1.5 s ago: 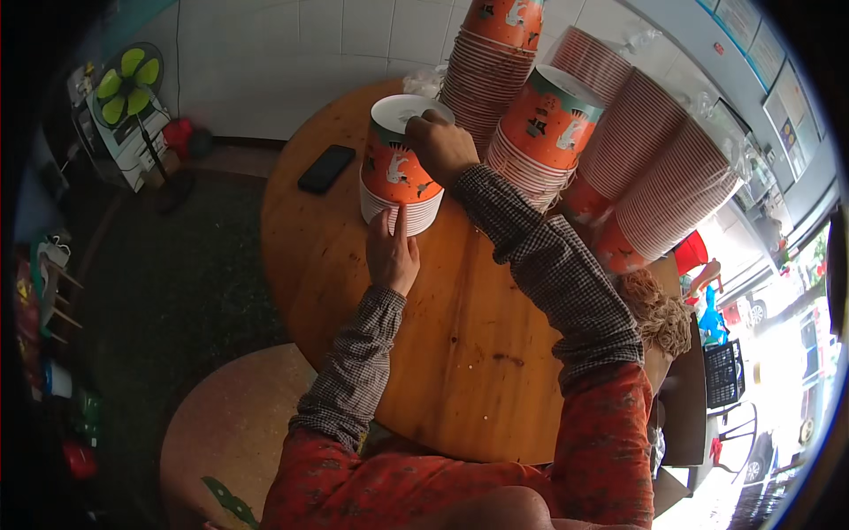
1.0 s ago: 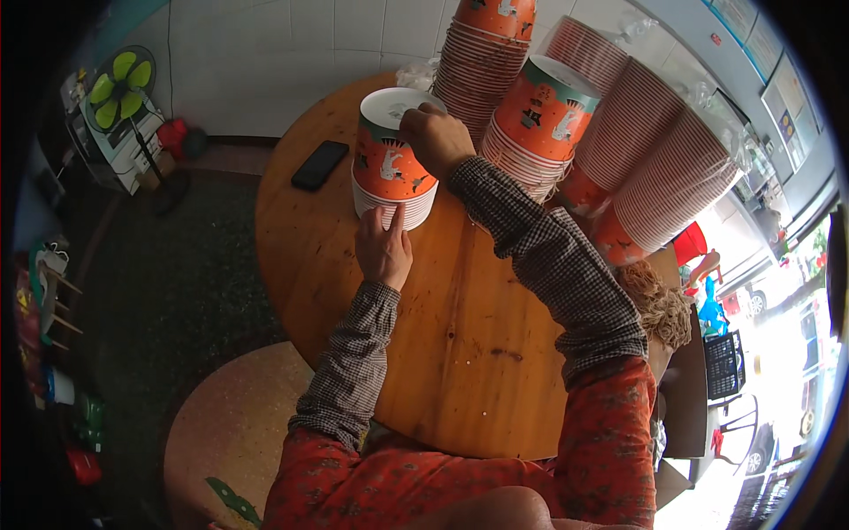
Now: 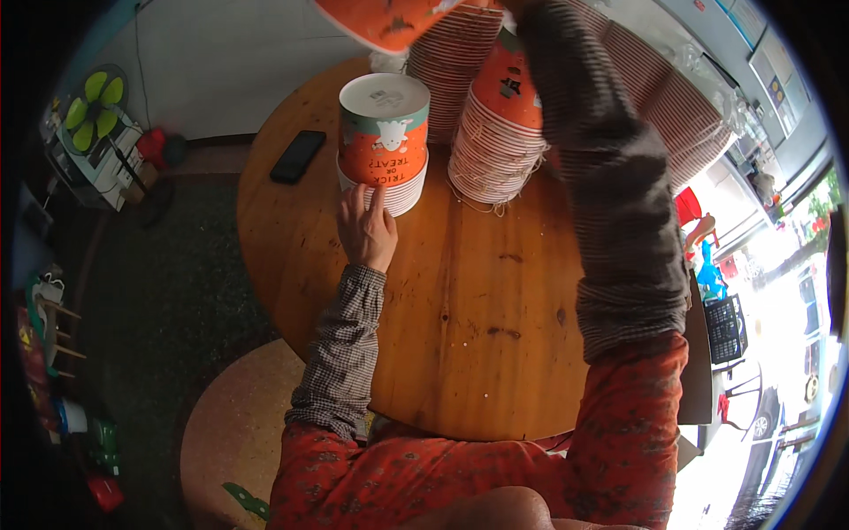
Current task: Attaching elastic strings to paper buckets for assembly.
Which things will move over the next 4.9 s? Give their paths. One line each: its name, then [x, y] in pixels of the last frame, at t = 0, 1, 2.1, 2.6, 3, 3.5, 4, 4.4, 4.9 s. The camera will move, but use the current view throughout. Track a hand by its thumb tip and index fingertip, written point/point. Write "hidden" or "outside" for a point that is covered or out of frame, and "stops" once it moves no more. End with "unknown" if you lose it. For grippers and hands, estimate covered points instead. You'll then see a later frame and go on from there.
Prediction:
orange Halloween paper bucket: [387, 19] [492, 234] stops
tan elastic string: hidden hidden hidden [515, 320] [523, 332] stops
left hand: [385, 212]/[382, 186] [467, 267]/[473, 254] [516, 309]/[532, 295] [506, 298]/[520, 318] [513, 311]/[506, 332] [515, 310]/[510, 312] [512, 312]/[508, 309] [512, 309]/[509, 304] [509, 299]/[507, 324]
right hand: outside [641, 288]/[643, 287] [628, 273]/[628, 271] [532, 320]/[531, 318] [538, 314]/[537, 311] [530, 314]/[529, 309] stops

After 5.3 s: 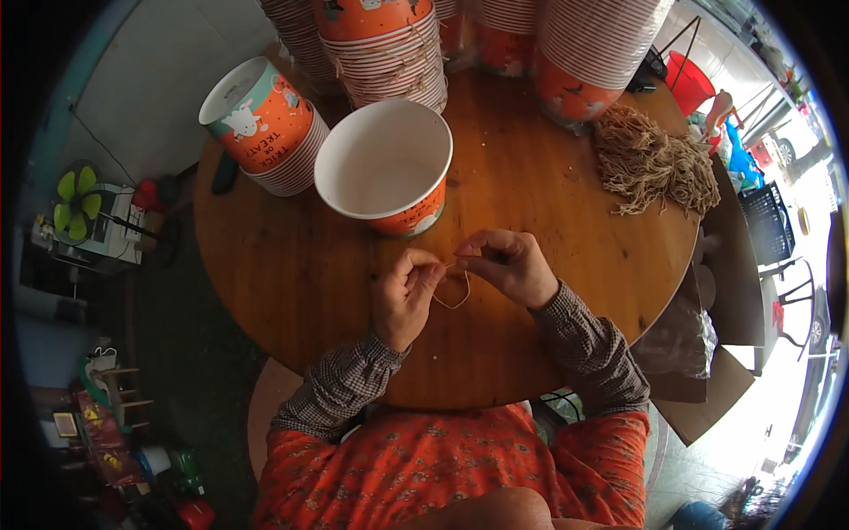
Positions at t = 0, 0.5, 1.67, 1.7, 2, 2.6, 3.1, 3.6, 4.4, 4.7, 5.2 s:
orange Halloween paper bucket: [386, 167] [386, 167] [414, 182] [415, 182] [408, 175] [385, 166] [432, 170] [415, 171] [406, 172] [414, 183] [411, 185]
tan elastic string: [464, 285] [473, 281] [536, 219] [536, 220] [493, 233] [492, 235] [550, 219] [545, 219] [534, 218] [523, 220] [522, 219]
left hand: [438, 264]/[437, 266] [459, 252]/[453, 252] [381, 208]/[375, 195] [382, 207]/[377, 193] [423, 251]/[436, 188] [371, 226]/[373, 209] [409, 212]/[406, 160] [388, 208]/[383, 186] [397, 215]/[391, 201] [412, 225]/[400, 194] [424, 235]/[415, 193]
right hand: [462, 262]/[460, 253] [477, 257]/[478, 258] [466, 218]/[471, 214] [461, 223]/[466, 219] [490, 200]/[487, 199] [507, 189]/[500, 192] [485, 214]/[483, 208] [481, 207]/[478, 205] [466, 213]/[464, 208] [453, 225]/[456, 219] [451, 231]/[454, 223]

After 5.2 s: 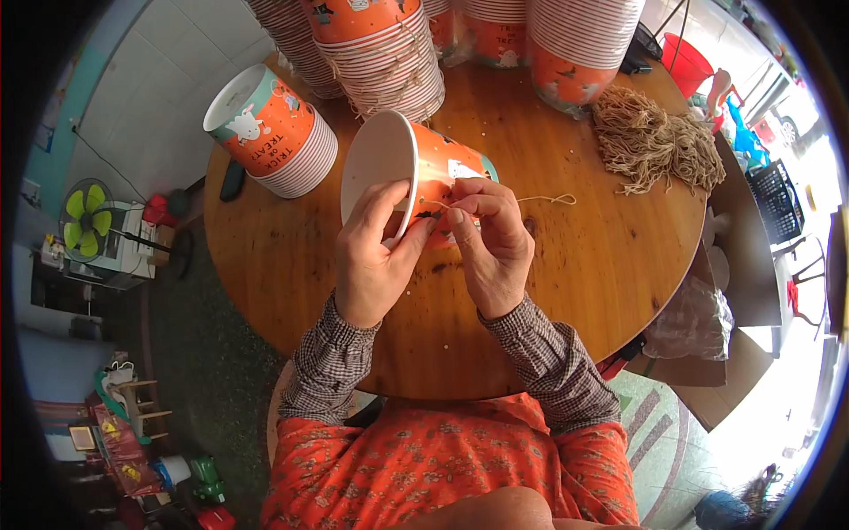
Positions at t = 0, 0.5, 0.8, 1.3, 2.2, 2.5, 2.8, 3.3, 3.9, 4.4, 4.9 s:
orange Halloween paper bucket: [411, 172] [412, 175] [406, 187] [345, 200] [341, 203] [346, 173] [360, 165] [344, 160] stops
tan elastic string: [524, 199] [527, 199] [532, 199] [504, 215] [436, 198] [429, 198] [434, 195] [458, 206] [453, 205] [454, 203] [459, 222]
left hand: [427, 221]/[415, 179] [428, 225]/[419, 185] [424, 214]/[432, 193] [411, 203]/[413, 200] [410, 226]/[411, 206] [413, 204]/[415, 169] [410, 195]/[413, 184] [436, 186]/[442, 178] [434, 176]/[438, 179] [432, 176]/[437, 178] [428, 189]/[427, 182]
right hand: [454, 216]/[456, 207] [449, 216]/[457, 208] [452, 213]/[461, 204] [413, 239]/[423, 214] [439, 193]/[439, 194] [437, 201]/[438, 196] [442, 201]/[443, 187] [476, 209]/[469, 198] [458, 196]/[462, 187] [462, 194]/[463, 194] [493, 176]/[493, 178]

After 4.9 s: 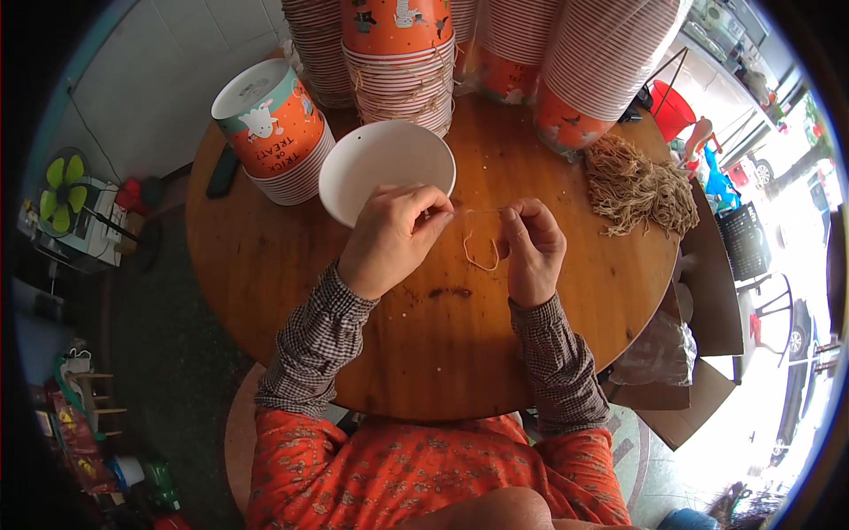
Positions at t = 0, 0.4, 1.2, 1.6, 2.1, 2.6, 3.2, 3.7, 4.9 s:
tan elastic string: [471, 252] [450, 222] [454, 242] [460, 255] [458, 250] [457, 246] [449, 241] [451, 241] [453, 236]
left hand: [446, 217]/[446, 211] [443, 201]/[443, 196] [449, 210]/[449, 211] [438, 197]/[441, 193] [435, 199]/[437, 192] [436, 200]/[436, 195] [432, 196]/[441, 208] [439, 211]/[444, 211] [433, 211]/[435, 206]
right hand: [506, 212]/[505, 214] [464, 228]/[463, 218] [462, 200]/[462, 204] [446, 206]/[442, 207] [451, 208]/[452, 209] [454, 206]/[454, 204] [452, 212]/[453, 203] [463, 203]/[460, 200] [464, 200]/[460, 202]

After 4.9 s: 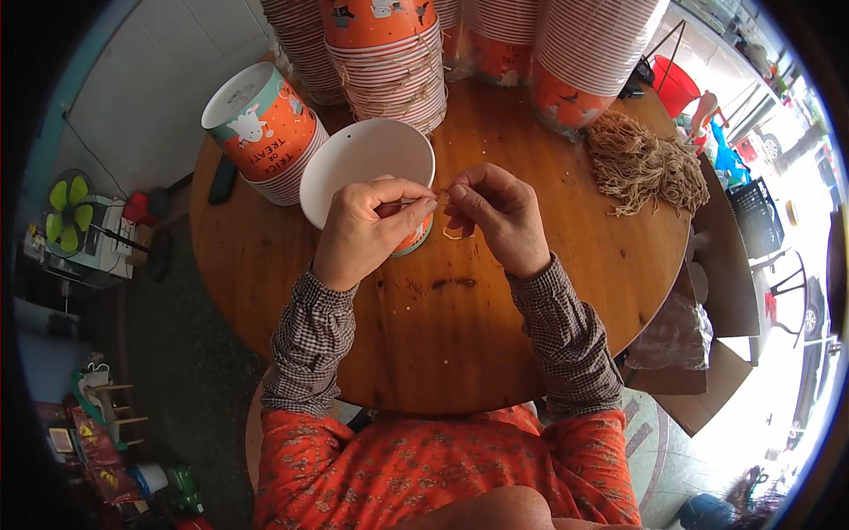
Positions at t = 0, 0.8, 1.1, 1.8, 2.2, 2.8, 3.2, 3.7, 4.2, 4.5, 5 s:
orange Halloween paper bucket: [369, 182] [369, 182] [369, 182] [369, 182] [369, 182] [377, 188] [387, 185] [384, 185] [408, 190] [414, 194] [416, 197]
tan elastic string: [447, 225] [446, 224] [450, 232] [461, 217] [458, 239] [482, 197] [519, 192] [525, 194] [429, 169] [431, 161] [469, 151]
left hand: [425, 201]/[427, 196] [419, 200]/[416, 199] [422, 204]/[419, 204] [421, 203]/[426, 199] [435, 212]/[440, 206] [404, 217]/[401, 214] [401, 232]/[404, 223] [413, 226]/[411, 218] [433, 233]/[435, 229] [432, 231]/[430, 230] [426, 249]/[425, 249]
right hand: [456, 187]/[453, 190] [457, 186]/[458, 194] [460, 187]/[459, 193] [481, 185]/[480, 171] [464, 193]/[467, 187] [519, 182]/[520, 167] [588, 167]/[592, 155] [563, 164]/[566, 151] [434, 106]/[420, 97] [437, 95]/[419, 88] [508, 50]/[487, 30]

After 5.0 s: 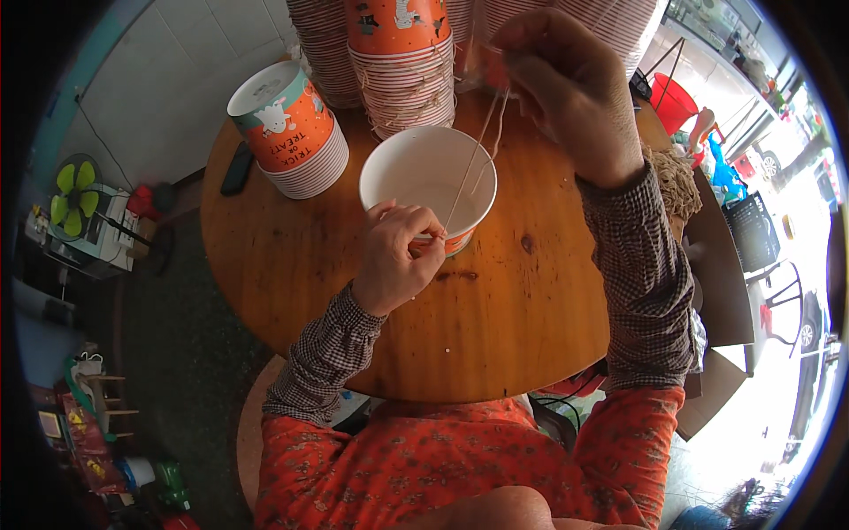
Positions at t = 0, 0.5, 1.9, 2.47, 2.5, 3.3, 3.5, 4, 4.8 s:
orange Halloween paper bucket: [428, 189] [459, 204] [453, 196] [453, 196] [453, 196] [453, 196] [449, 188] [433, 181] [438, 190]
tan elastic string: [479, 146] [524, 163] [491, 247] [486, 242] [487, 242] [495, 172] [503, 170] [457, 194] [465, 166]
left hand: [435, 237]/[434, 237] [432, 253]/[432, 246] [511, 295]/[511, 292] [513, 280]/[498, 290] [517, 281]/[499, 288] [509, 253]/[519, 228] [478, 228]/[486, 206] [470, 218]/[468, 191] [457, 226]/[462, 202]
right hand: [516, 62]/[499, 44] [599, 82]/[582, 77] [536, 282]/[519, 277] [519, 295]/[521, 292] [518, 295]/[521, 291] [616, 153]/[609, 154] [593, 144]/[590, 143] [493, 212]/[489, 218] [475, 222]/[471, 221]

